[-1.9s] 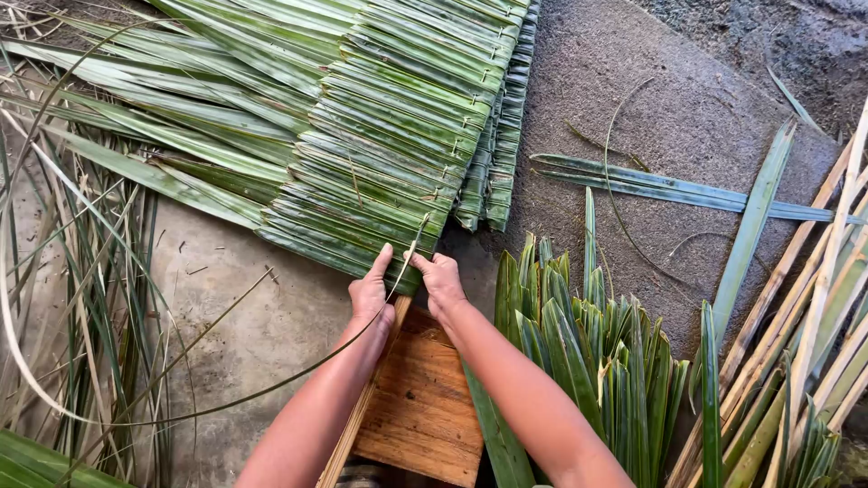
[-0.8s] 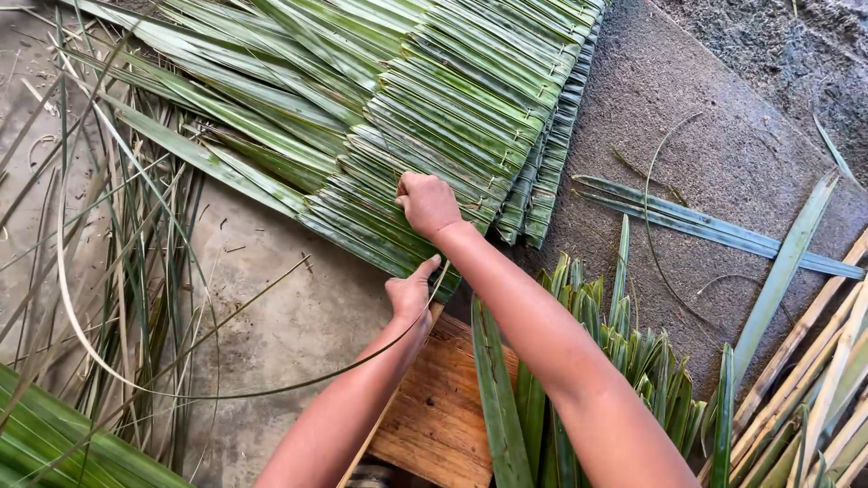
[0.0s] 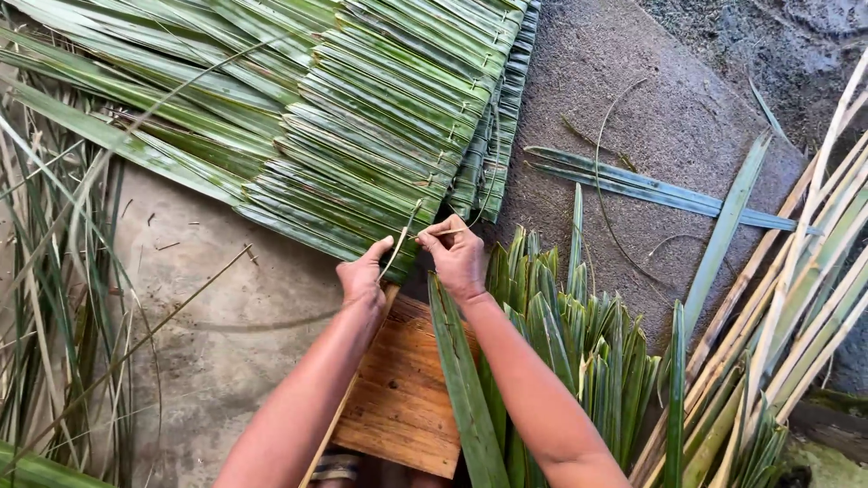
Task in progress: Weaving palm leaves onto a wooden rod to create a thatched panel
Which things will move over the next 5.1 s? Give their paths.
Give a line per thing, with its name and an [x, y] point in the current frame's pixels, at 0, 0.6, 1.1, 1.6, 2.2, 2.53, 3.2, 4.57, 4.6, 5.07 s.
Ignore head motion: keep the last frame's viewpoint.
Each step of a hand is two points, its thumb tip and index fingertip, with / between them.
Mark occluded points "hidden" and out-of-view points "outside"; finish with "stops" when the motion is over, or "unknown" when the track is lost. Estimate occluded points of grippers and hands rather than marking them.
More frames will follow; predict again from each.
thatched palm leaf panel on a wooden rod: [373, 129] [375, 129] [374, 132] [374, 134] [368, 126] [371, 119] [387, 113] [375, 119] [375, 119] [377, 126]
long thin binding strip: [251, 328] [237, 301] [227, 328] [224, 330] [224, 353] [237, 372] [203, 351] [219, 375] stops
right hand: [420, 233]/[426, 233] [409, 237]/[415, 238] [408, 239]/[413, 243] [406, 240]/[414, 242] [399, 243]/[407, 238] [412, 239]/[415, 235] [407, 258]/[403, 248] [399, 250]/[403, 251] stops

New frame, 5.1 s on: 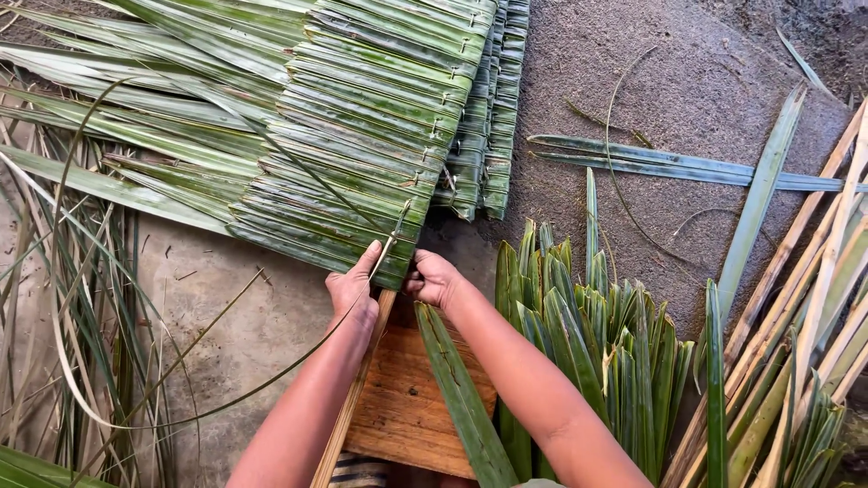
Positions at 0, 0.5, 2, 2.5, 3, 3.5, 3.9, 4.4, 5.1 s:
thatched palm leaf panel on a wooden rod: [355, 136] [354, 137] [348, 117] [390, 101] [352, 103] [373, 103] [379, 99] [349, 112] [358, 115]
long thin binding strip: [231, 403] [233, 404] [427, 353] outside [463, 270] [541, 147] [463, 151] [313, 280] [285, 315]
left hand: [381, 237]/[364, 251] [381, 238]/[364, 250] [380, 269]/[380, 281] [361, 257]/[353, 279] [360, 231]/[351, 254] [370, 238]/[361, 250] [371, 236]/[365, 244] [379, 239]/[370, 265] [375, 238]/[353, 267]
right hand: [398, 257]/[402, 257] [401, 267]/[406, 264] outside/[859, 296] [116, 435]/[93, 416] [320, 220]/[321, 215] [346, 233]/[346, 228] [342, 238]/[348, 221] [385, 295]/[377, 289] [348, 355]/[357, 330]

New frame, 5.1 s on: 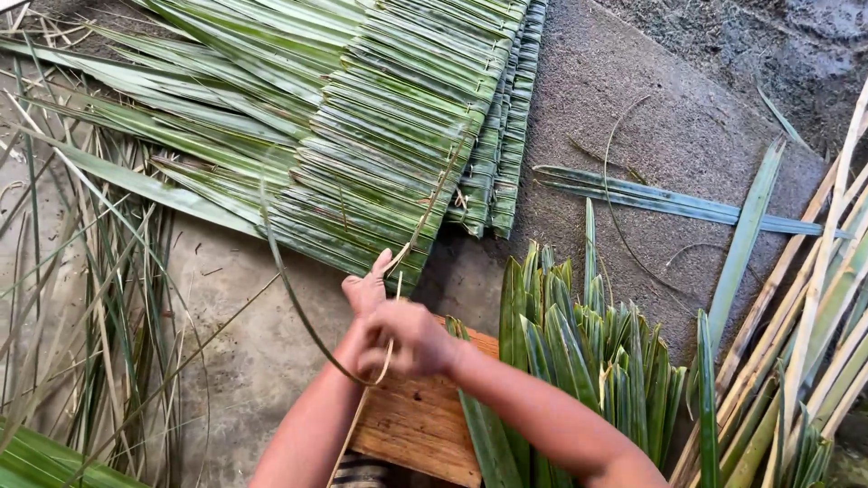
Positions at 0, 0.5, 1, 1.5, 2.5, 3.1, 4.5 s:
thatched palm leaf panel on a wooden rod: [377, 142] [374, 143] [379, 148] [377, 141] [361, 149] [363, 137] [368, 119]
long thin binding strip: [305, 319] [339, 359] [388, 354] [484, 450] [383, 341] [389, 323] [580, 313]
left hand: [384, 257]/[362, 283] [376, 271]/[370, 284] [381, 257]/[370, 272] [379, 251]/[370, 263] [372, 243]/[366, 258] [366, 245]/[369, 262] [342, 301]/[330, 281]
right hand: [361, 360]/[370, 338] [335, 361]/[360, 356] [330, 380]/[350, 383] [331, 370]/[347, 379] [316, 440]/[352, 479] [299, 451]/[325, 467] [506, 430]/[499, 412]

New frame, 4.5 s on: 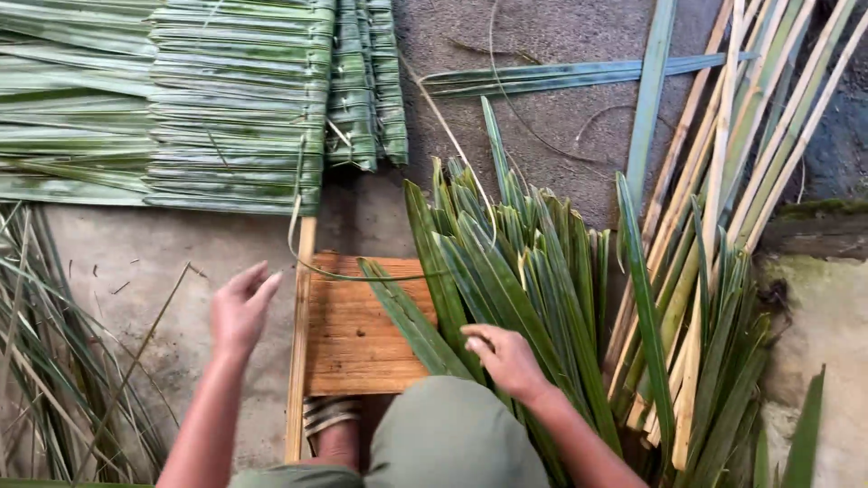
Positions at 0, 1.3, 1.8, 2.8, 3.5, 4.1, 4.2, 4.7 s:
long green palm leaf: [434, 346] [434, 346] [456, 376] [485, 336] [480, 347] stops
left hand: [278, 283]/[262, 268] [376, 336]/[373, 326] [362, 342]/[357, 331] [479, 296]/[479, 290] [463, 296]/[463, 302] [458, 297]/[458, 303] stops
right hand: [472, 345]/[464, 333] [482, 354]/[473, 324] [462, 355]/[461, 331] [558, 387]/[558, 377] [561, 302]/[573, 297] [539, 326]/[542, 322] [531, 329]/[533, 326] [549, 306]/[568, 300]

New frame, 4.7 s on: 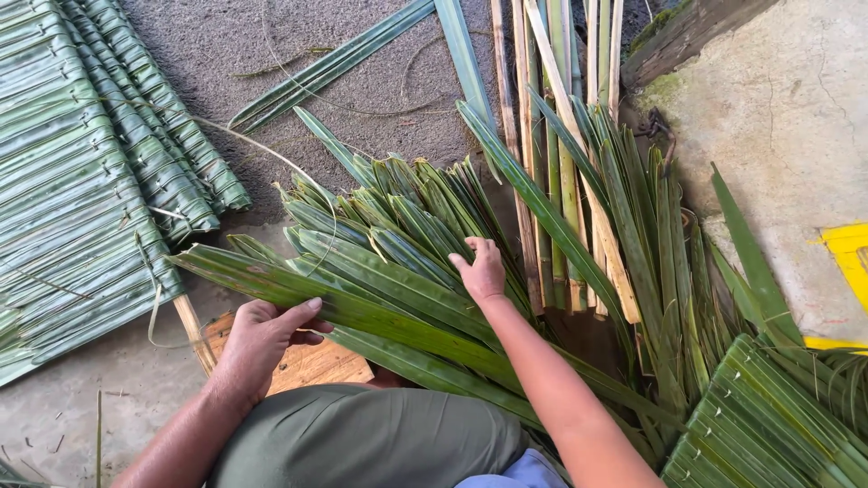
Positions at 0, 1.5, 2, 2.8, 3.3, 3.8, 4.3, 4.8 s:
long green palm leaf: [414, 331] [411, 339] [412, 340] [415, 344] [412, 342] [412, 340] [412, 340] [397, 345]
long green palm leaf: hidden [703, 163] [594, 358] stops
folded green palm leaf: hidden hidden hidden hidden hidden hidden [444, 260] [461, 279]
left hand: [309, 305]/[319, 310] [316, 309]/[317, 303] [305, 312]/[316, 317] [303, 311]/[313, 317] [304, 309]/[312, 314] [304, 309]/[313, 310] [304, 308]/[312, 313] [298, 293]/[300, 287]
right hand: [454, 256]/[468, 242] [566, 125]/[557, 130] [470, 257]/[479, 228] [464, 250]/[453, 230] [448, 243]/[459, 221] [421, 246]/[421, 230] [429, 228]/[430, 228] [435, 245]/[434, 232]

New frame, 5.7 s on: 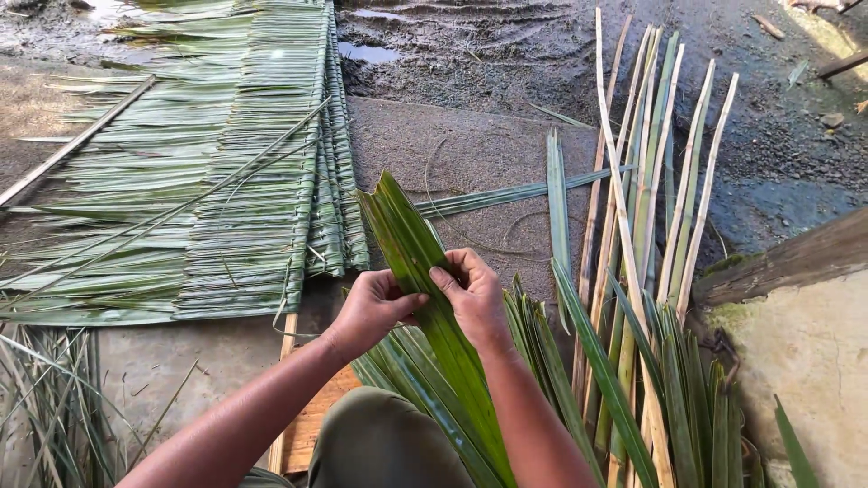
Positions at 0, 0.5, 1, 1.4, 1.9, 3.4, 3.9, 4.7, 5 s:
long green palm leaf: [454, 352] [450, 345] [446, 318] [335, 263] [368, 400] [370, 311] [366, 314] stops
folded green palm leaf: [468, 346] [463, 338] [460, 311] [341, 255] [368, 394] [370, 307] [366, 309] stops
left hand: [427, 299]/[424, 291] [436, 292]/[424, 286] [424, 266]/[410, 262] [251, 273]/[220, 263] [255, 416]/[252, 421] [282, 314]/[284, 329] [285, 308]/[292, 322] [293, 307]/[292, 316] [294, 309]/[293, 317]
right hand: [429, 271]/[437, 266] [428, 262]/[436, 263] [438, 243]/[434, 234] [409, 297]/[412, 289] [347, 403]/[353, 395] [333, 312]/[334, 308] stops

